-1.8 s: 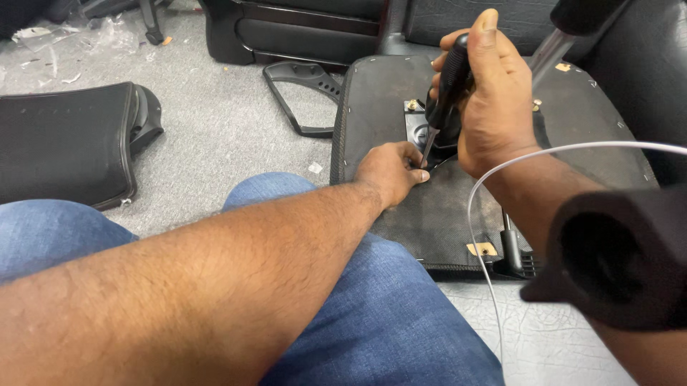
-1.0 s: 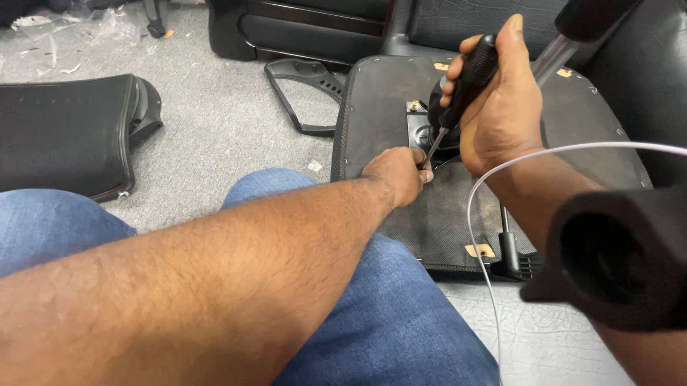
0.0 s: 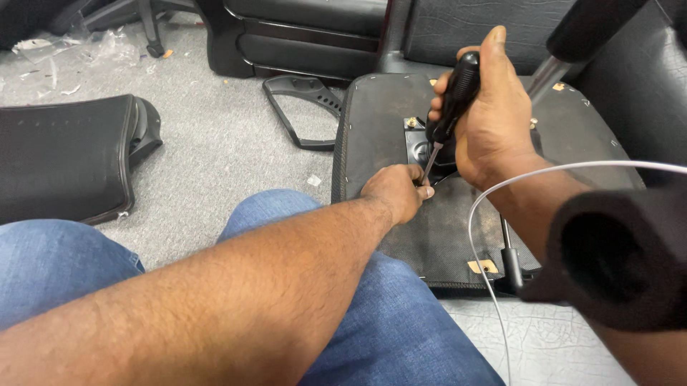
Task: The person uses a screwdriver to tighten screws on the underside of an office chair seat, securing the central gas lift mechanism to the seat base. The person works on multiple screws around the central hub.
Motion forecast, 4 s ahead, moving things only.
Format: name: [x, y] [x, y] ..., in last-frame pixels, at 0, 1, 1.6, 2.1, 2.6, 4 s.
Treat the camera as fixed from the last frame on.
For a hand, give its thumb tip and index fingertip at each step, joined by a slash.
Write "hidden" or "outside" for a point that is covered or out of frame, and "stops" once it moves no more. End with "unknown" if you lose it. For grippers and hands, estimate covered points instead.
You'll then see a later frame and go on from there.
right hand: [509, 32]/[459, 64] [515, 41]/[447, 89] [502, 36]/[464, 66] [493, 36]/[467, 70] [517, 31]/[472, 61] [513, 66]/[461, 77]

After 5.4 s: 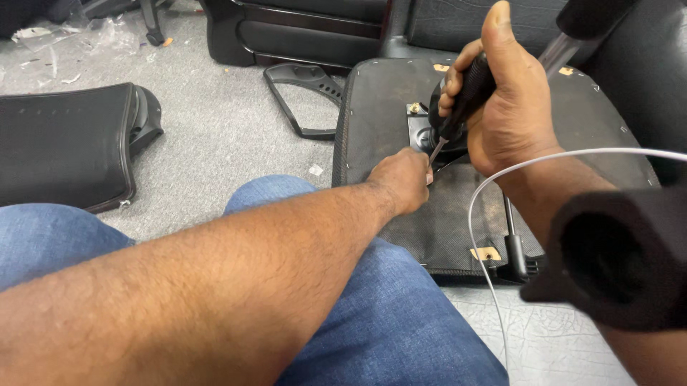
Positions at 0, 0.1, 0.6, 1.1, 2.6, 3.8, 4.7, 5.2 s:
black-handled screwdriver: [464, 105] [462, 107] [474, 106] [463, 110] [453, 109] [457, 97] [478, 105] [472, 96]
right hand: [502, 12]/[463, 66] [503, 14]/[463, 67] [514, 16]/[477, 64] [506, 21]/[457, 71] [451, 66]/[455, 39] [434, 99]/[469, 17] [472, 104]/[536, 20] [457, 106]/[509, 15]

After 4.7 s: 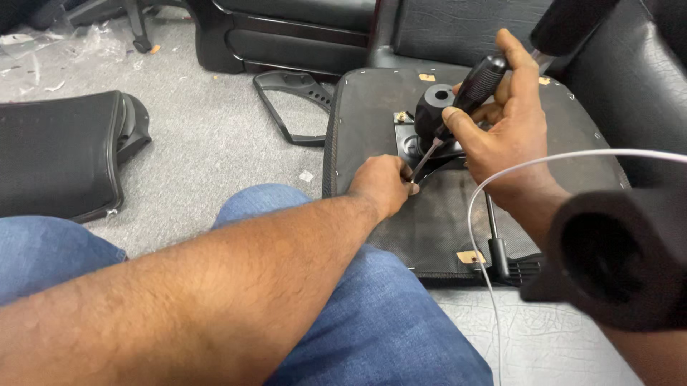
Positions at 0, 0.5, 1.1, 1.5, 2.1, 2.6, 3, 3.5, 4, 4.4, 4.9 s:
black-handled screwdriver: [459, 112] [454, 103] [448, 104] [448, 102] [441, 103] [448, 104] [431, 111] [438, 107] [441, 107] [434, 110] [438, 105]
right hand: [454, 110]/[512, 32] [440, 113]/[487, 27] [436, 112]/[479, 29] [435, 110]/[478, 27] [434, 116]/[468, 45] [433, 118]/[435, 83] [414, 130]/[429, 109] [401, 121]/[440, 99] [426, 135]/[415, 123] [409, 135]/[426, 118] [417, 130]/[419, 117]

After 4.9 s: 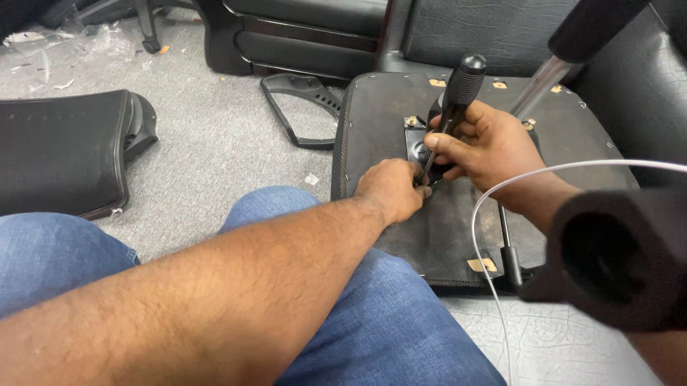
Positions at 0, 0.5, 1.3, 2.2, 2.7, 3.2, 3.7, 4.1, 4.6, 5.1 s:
black-handled screwdriver: [451, 116] [453, 124] [459, 116] [457, 121] [463, 121] [447, 120] [446, 115] [445, 116] [436, 123] [439, 125]
left hand: [427, 193]/[420, 185] [419, 189]/[419, 186] [426, 192]/[418, 178] [416, 191]/[420, 179] [422, 187]/[420, 180] [426, 186]/[420, 182] [429, 188]/[419, 175] [418, 181]/[417, 179] [436, 181]/[416, 175] [431, 182]/[418, 180]
right hand: [429, 141]/[431, 127] [440, 145]/[429, 119] [428, 136]/[443, 115] [440, 143]/[436, 126] [441, 143]/[443, 113] [428, 140]/[430, 123] [432, 137]/[435, 128] [427, 136]/[432, 117] [422, 144]/[439, 131] [429, 143]/[441, 130]

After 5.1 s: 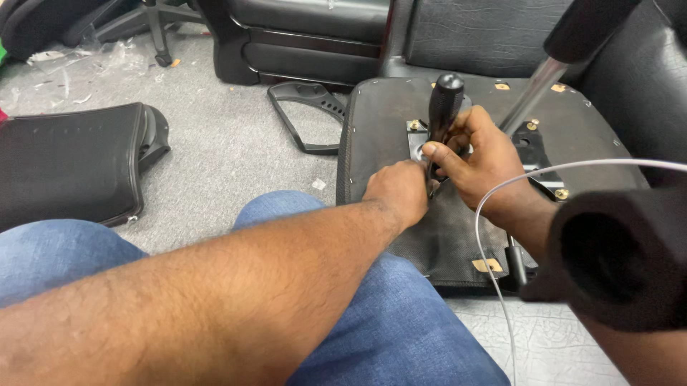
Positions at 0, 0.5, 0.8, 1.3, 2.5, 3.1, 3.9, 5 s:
black-handled screwdriver: [438, 129] [446, 121] [446, 126] [443, 125] [449, 119] [453, 125] [431, 122] [445, 123]
left hand: [434, 185]/[421, 183] [422, 192]/[421, 180] stops
right hand: [429, 147]/[440, 134] [439, 147]/[434, 129] [428, 149]/[434, 123] [426, 142]/[444, 133] [436, 139]/[446, 127] [432, 150]/[447, 130] [418, 139]/[428, 124] [421, 144]/[434, 126]

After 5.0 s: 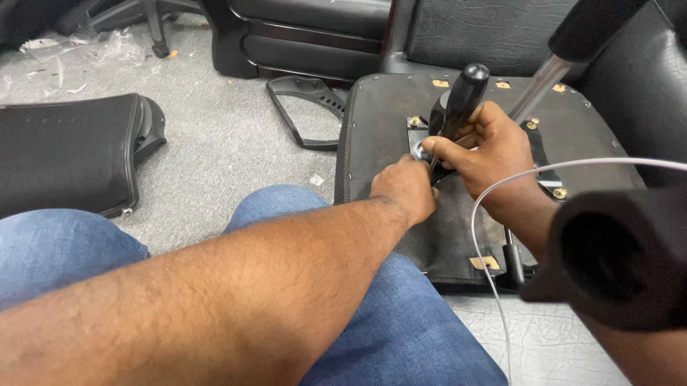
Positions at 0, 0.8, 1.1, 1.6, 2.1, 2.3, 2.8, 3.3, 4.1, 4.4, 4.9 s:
black-handled screwdriver: [454, 120] [458, 122] [466, 118] [460, 119] [460, 123] [475, 129] [469, 123] [472, 130] [467, 125] [456, 127] [469, 123]
right hand: [429, 140]/[442, 123] [437, 138]/[446, 119] [439, 137]/[452, 127] [452, 143]/[450, 123] [427, 146]/[449, 125] [452, 137]/[453, 116] [451, 139]/[450, 111] [454, 137]/[454, 119] [462, 140]/[462, 116] [441, 143]/[448, 126] [444, 133]/[454, 128]

